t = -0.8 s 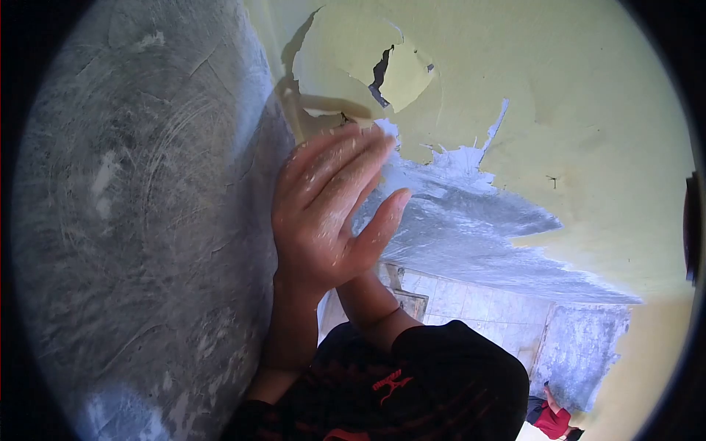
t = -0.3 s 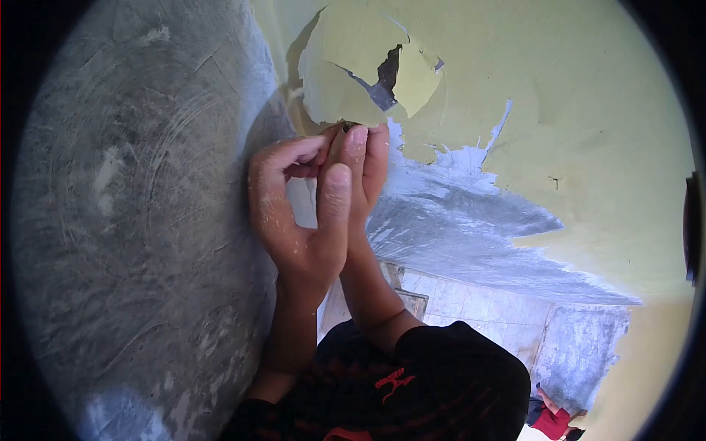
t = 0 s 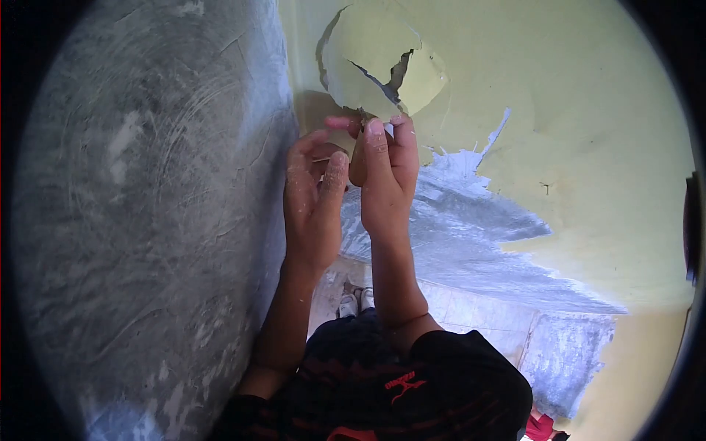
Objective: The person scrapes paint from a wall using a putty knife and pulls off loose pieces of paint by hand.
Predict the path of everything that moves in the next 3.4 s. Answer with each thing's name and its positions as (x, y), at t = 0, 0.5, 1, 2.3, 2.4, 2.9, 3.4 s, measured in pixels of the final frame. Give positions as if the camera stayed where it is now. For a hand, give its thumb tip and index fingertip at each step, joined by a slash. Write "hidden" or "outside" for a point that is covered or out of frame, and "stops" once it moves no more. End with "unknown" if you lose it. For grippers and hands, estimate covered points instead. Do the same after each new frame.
putty knife with wooden handle: (365, 121) (357, 138) (360, 131) (357, 139) (350, 139) (347, 140) hidden
left hand: (336, 155)/(336, 137) (348, 145)/(364, 170) (348, 138)/(357, 170) (360, 150)/(360, 171) (359, 153)/(355, 169) (355, 153)/(344, 167) unknown
right hand: (375, 123)/(372, 110) (437, 165)/(433, 154) outside outside outside (535, 12)/outside unknown

